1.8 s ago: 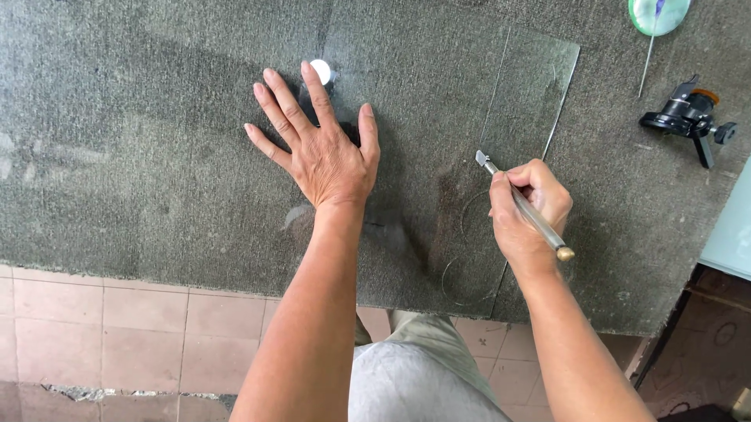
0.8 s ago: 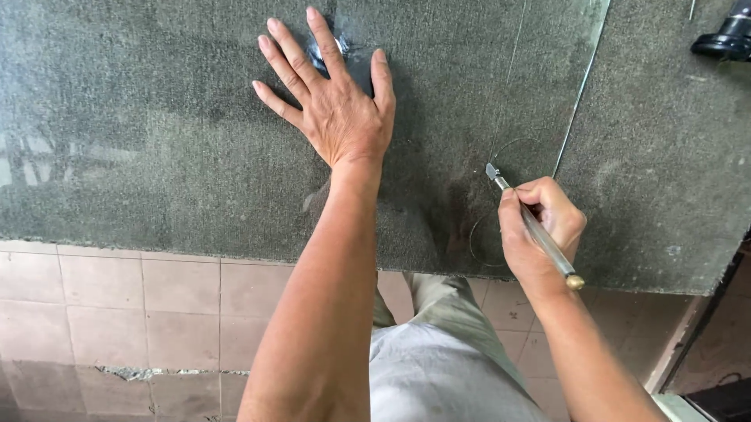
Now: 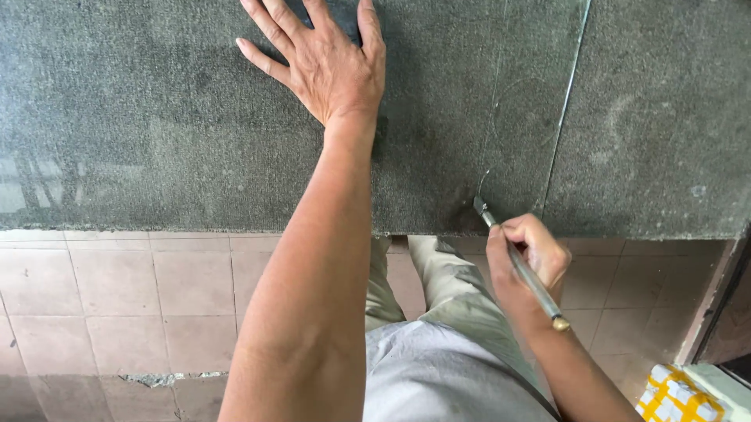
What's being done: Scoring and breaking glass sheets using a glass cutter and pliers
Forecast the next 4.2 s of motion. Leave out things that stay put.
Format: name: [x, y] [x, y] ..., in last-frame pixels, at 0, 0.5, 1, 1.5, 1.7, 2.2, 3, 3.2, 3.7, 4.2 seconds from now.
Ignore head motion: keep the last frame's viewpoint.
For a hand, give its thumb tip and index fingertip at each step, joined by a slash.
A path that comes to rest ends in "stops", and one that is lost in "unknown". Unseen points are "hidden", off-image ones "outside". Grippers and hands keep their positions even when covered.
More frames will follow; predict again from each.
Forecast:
pen-style glass cutter: [521, 265] [547, 319] [536, 327] [501, 347] [482, 342] [489, 269] [495, 278] [516, 288] [622, 251] outside
large glass sheet: [282, 111] [282, 111] [142, 62] [164, 49] [166, 62] [232, 97] [119, 96] [140, 84] [429, 140] [429, 140]
narrow glass strip: hidden hidden hidden hidden hidden hidden [529, 145] [539, 142] [544, 105] [545, 114]
left hand: outside [331, 234]/[285, 249] [310, 212]/[308, 225] [302, 212]/[304, 218] [295, 223]/[293, 221] [383, 236]/[405, 248] [374, 230]/[405, 251] [378, 227]/[404, 246] [467, 264]/[454, 273] [502, 235]/[503, 239]
right hand: [495, 229]/[498, 250] [522, 319]/[511, 315] [522, 330]/[516, 329] [492, 345]/[486, 357] [465, 339]/[468, 353] [469, 253]/[458, 273] [475, 259]/[471, 283] [497, 265]/[493, 288] [594, 255]/[578, 268] [747, 108]/[709, 129]

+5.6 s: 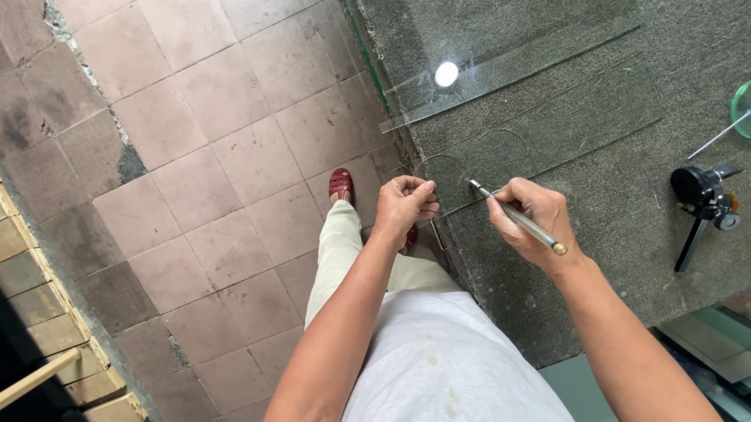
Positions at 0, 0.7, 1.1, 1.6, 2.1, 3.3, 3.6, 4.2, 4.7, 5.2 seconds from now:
pen-style glass cutter: [518, 217] [521, 205] [496, 180] [499, 198] [509, 198] [509, 396] [504, 389] [581, 395] [622, 254] [622, 254]
narrow glass strip: [534, 135] [523, 124] [519, 149] [522, 145] [532, 145] [530, 137] stops
clear round glass piece: hidden hidden hidden hidden [408, 204] [497, 351] [494, 358] [583, 341] [539, 300] hidden
left hand: [433, 182]/[429, 186] [424, 190]/[421, 194] [423, 189]/[422, 190] [420, 188]/[420, 190] [412, 196]/[413, 198] [401, 246]/[390, 251] [501, 342]/[492, 330] [572, 332]/[564, 326] [537, 296]/[537, 280] unknown
right hand: [491, 200]/[499, 205] [490, 195]/[500, 201] [458, 169]/[468, 174] [464, 185]/[474, 195] [522, 206]/[511, 155] [515, 373]/[505, 376] [503, 374]/[498, 382] outside/[604, 414] [644, 357]/[664, 350] [521, 274]/[533, 266]

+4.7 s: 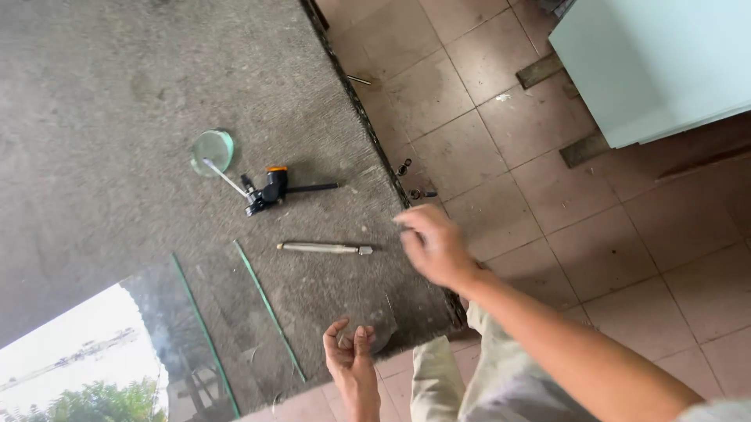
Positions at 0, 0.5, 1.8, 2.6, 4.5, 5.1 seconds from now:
clear round glass piece: [371, 319] hidden [391, 324] [397, 329] [302, 128] [313, 135]
blue-handled pliers: hidden [437, 194] [457, 419] [432, 379] hidden [373, 316]
right hand: [409, 234]/[397, 220] [443, 202]/[436, 188] outside [441, 402]/[441, 399] unknown

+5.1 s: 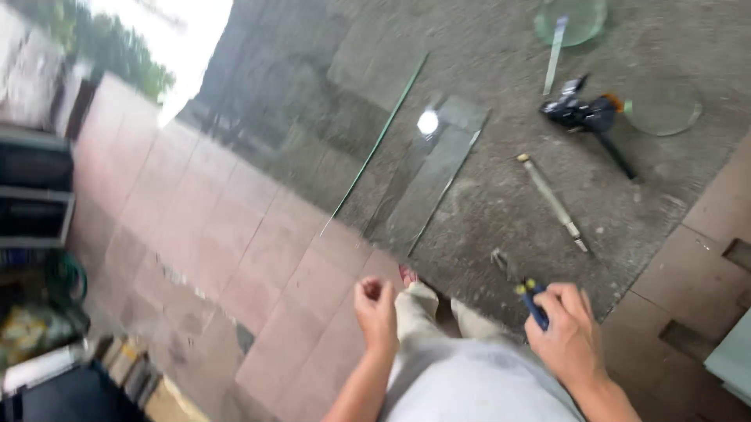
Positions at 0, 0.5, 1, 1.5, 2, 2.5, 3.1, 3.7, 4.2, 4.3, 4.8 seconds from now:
pen-style glass cutter: [553, 203] [553, 203] [544, 190] [432, 214] [410, 235] [403, 247] [402, 248] [406, 256] [370, 229] [372, 228] [384, 227]
narrow glass strip: [428, 178] [420, 174] [397, 207] [396, 196] [394, 199] [392, 201] [389, 201] [381, 202] [386, 213] stops
blue-handled pliers: [524, 288] [501, 268] [499, 280] stops
left hand: [387, 284]/[380, 283] [360, 235]/[362, 245] [333, 249]/[345, 257] [366, 245]/[368, 253] [371, 247]/[375, 252] [369, 245]/[372, 248] [367, 245]/[371, 249] [365, 248]/[370, 251] stops
right hand: [537, 317]/[538, 306] [511, 299]/[527, 288] [544, 212]/[566, 218] [408, 222]/[410, 215] [387, 230]/[389, 238] [383, 244]/[385, 241] [382, 243]/[391, 244] [387, 250]/[398, 255] [352, 225]/[359, 231] [354, 224]/[360, 228] [369, 223]/[372, 232]

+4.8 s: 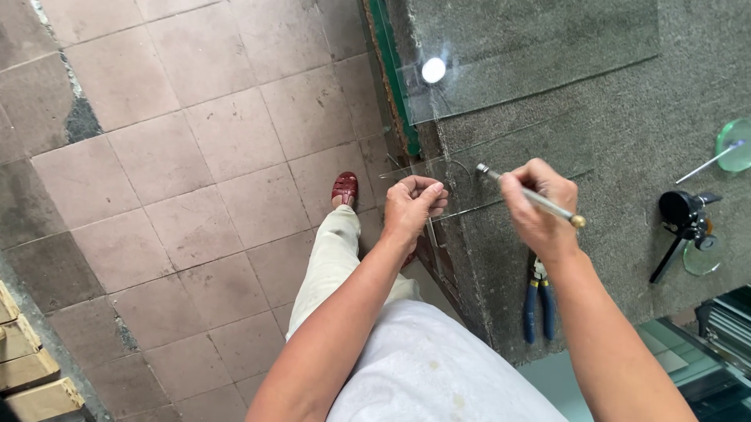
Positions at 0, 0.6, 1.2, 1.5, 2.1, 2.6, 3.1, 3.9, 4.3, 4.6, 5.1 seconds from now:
pen-style glass cutter: [532, 196] [517, 199] [626, 310] [676, 361] [577, 367] [559, 338] [542, 348] outside outside outside outside
narrow glass strip: [499, 168] [518, 168] [533, 162] stops
clear round glass piece: hidden [410, 214] [533, 256] [555, 268] [556, 267] [558, 261] [541, 261] [584, 400] outside outside outside
blue-handled pliers: [539, 293] [539, 293] [593, 310] [610, 311] stops
left hand: [440, 184]/[439, 184] [418, 200]/[417, 202] [531, 262]/[523, 249] [554, 273]/[543, 268] [518, 252]/[520, 241] [549, 258]/[572, 238] [533, 260]/[573, 231] [601, 397]/[599, 388] outside/[597, 420] outside outside
right hand: [509, 175]/[507, 186] [529, 205]/[528, 160] [581, 297]/[597, 309] [661, 343]/[638, 351] [584, 340]/[577, 343] [570, 312]/[570, 321] [556, 323]/[558, 335] outside outside outside outside

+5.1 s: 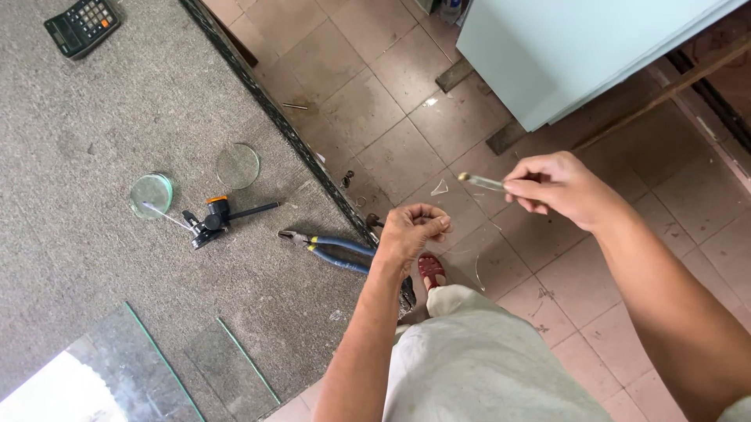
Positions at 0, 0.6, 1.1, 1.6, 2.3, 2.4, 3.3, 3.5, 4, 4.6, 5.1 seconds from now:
pen-style glass cutter: [495, 186] [509, 191] [553, 176] [562, 194] [559, 189] [539, 199] [249, 257] stops
clear round glass piece: [460, 225] [460, 208] [457, 194] [487, 184] [495, 182] [475, 189] [316, 346] [330, 337] [350, 320] stops
blue-handled pliers: [323, 246] [323, 246] [323, 246] [323, 246] [323, 246] [323, 246] [323, 246] [319, 243] [426, 357] [396, 363] [395, 363]
left hand: [450, 222]/[447, 218] [440, 211]/[428, 210] [449, 206]/[425, 203] [471, 193]/[465, 195] [482, 187]/[477, 185] [466, 195]/[460, 190] [306, 348]/[300, 353] [322, 333]/[317, 331] [352, 323]/[348, 313] [349, 325]/[325, 308] [350, 326]/[327, 309]
right hand: [503, 189]/[507, 203] [524, 193]/[525, 206] [570, 189]/[566, 199] [574, 204]/[576, 202] [568, 203]/[568, 200] [547, 209]/[544, 207] [290, 268]/[281, 249] [336, 268]/[337, 251] [425, 388]/[420, 384] [411, 394]/[404, 391] [408, 391]/[403, 389]

